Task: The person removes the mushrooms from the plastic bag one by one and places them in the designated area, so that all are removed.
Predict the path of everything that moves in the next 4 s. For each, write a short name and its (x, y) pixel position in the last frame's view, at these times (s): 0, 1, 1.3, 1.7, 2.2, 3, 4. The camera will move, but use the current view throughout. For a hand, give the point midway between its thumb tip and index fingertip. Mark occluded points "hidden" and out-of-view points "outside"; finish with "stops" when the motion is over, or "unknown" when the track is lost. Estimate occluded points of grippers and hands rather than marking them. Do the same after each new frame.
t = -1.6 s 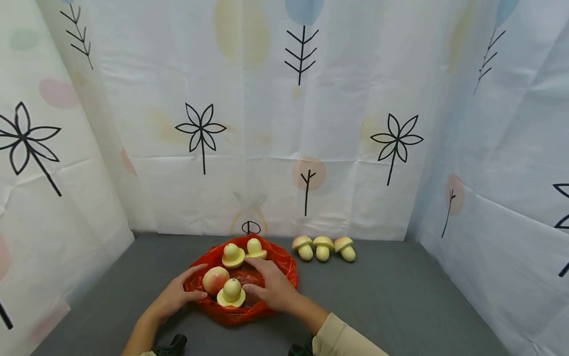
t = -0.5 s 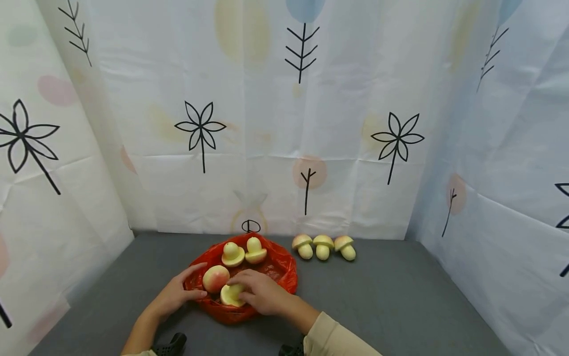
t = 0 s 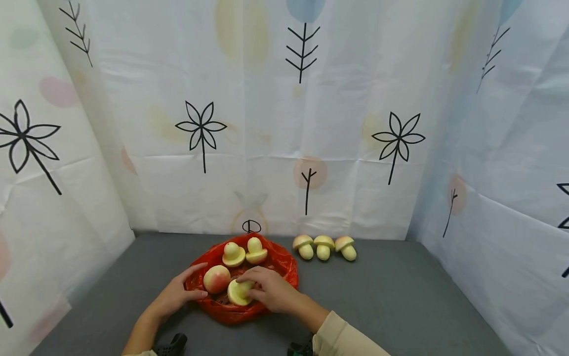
yellow toy mushroom with pink cap: (240, 292) (271, 262) (280, 255) (290, 246) (308, 235) (326, 226) (349, 224)
right hand: (239, 290) (271, 261) (280, 255) (291, 247) (308, 237) (327, 229) (351, 229)

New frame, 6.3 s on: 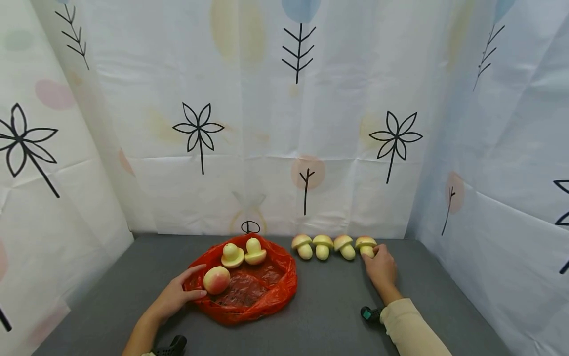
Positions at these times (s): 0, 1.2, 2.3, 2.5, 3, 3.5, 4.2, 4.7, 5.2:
right hand: (369, 255) (371, 253) (350, 241) (341, 241) (319, 244) (299, 248) (281, 245) (268, 244) (256, 243)

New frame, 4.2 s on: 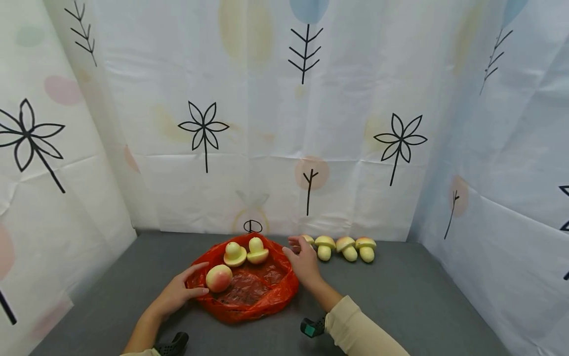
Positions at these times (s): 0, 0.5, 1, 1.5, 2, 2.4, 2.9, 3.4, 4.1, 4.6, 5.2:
yellow toy mushroom with pink cap: (257, 251) (257, 251) (257, 251) (257, 251) (257, 251) (258, 253) (258, 256) (253, 258) (255, 260) (261, 257) (277, 246)
right hand: (284, 245) (271, 243) (258, 243) (252, 249) (252, 253) (253, 253) (259, 251) (249, 253) (250, 260) (256, 252) (275, 240)

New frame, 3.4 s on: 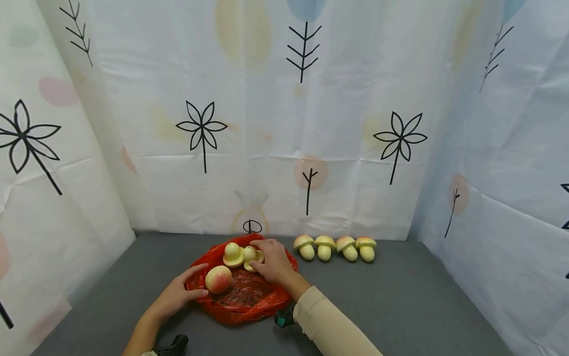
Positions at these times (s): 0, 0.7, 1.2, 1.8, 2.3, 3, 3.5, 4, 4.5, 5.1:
yellow toy mushroom with pink cap: (252, 258) (255, 260) (261, 258) (277, 246) (297, 239) (328, 232) (344, 233) (358, 235) (371, 234) (385, 237)
right hand: (248, 254) (250, 260) (256, 252) (275, 240) (296, 233) (330, 228) (350, 234) (364, 234) (376, 236) (390, 239)

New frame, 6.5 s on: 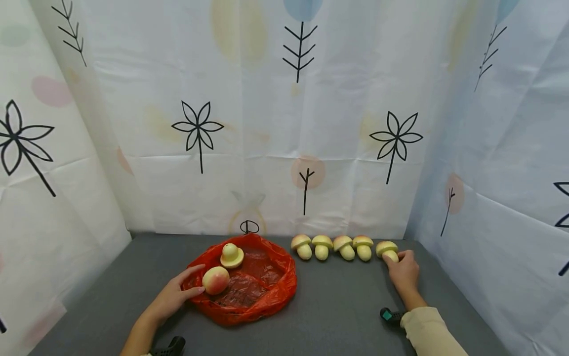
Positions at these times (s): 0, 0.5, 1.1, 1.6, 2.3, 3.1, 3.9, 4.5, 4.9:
right hand: (394, 258) (389, 257) (389, 255) (392, 255) (390, 250) (357, 246) (315, 252) (280, 258) (257, 265)

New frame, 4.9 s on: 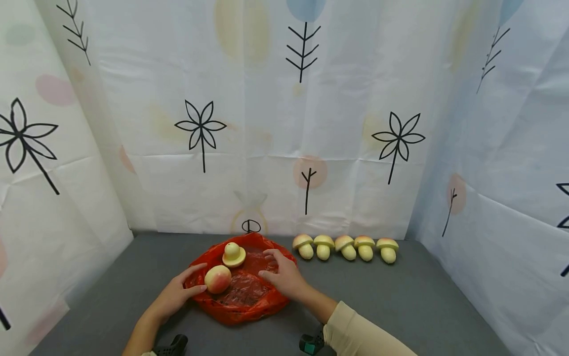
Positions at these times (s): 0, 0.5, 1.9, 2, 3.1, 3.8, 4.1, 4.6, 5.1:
toy mushroom with round peach-colored cap: (218, 279) (218, 279) (220, 278) (221, 277) (253, 263) (289, 254) (303, 256) (313, 268) (317, 270)
right hand: (259, 264) (236, 270) (216, 275) (216, 275) (250, 264) (286, 254) (301, 257) (312, 270) (314, 267)

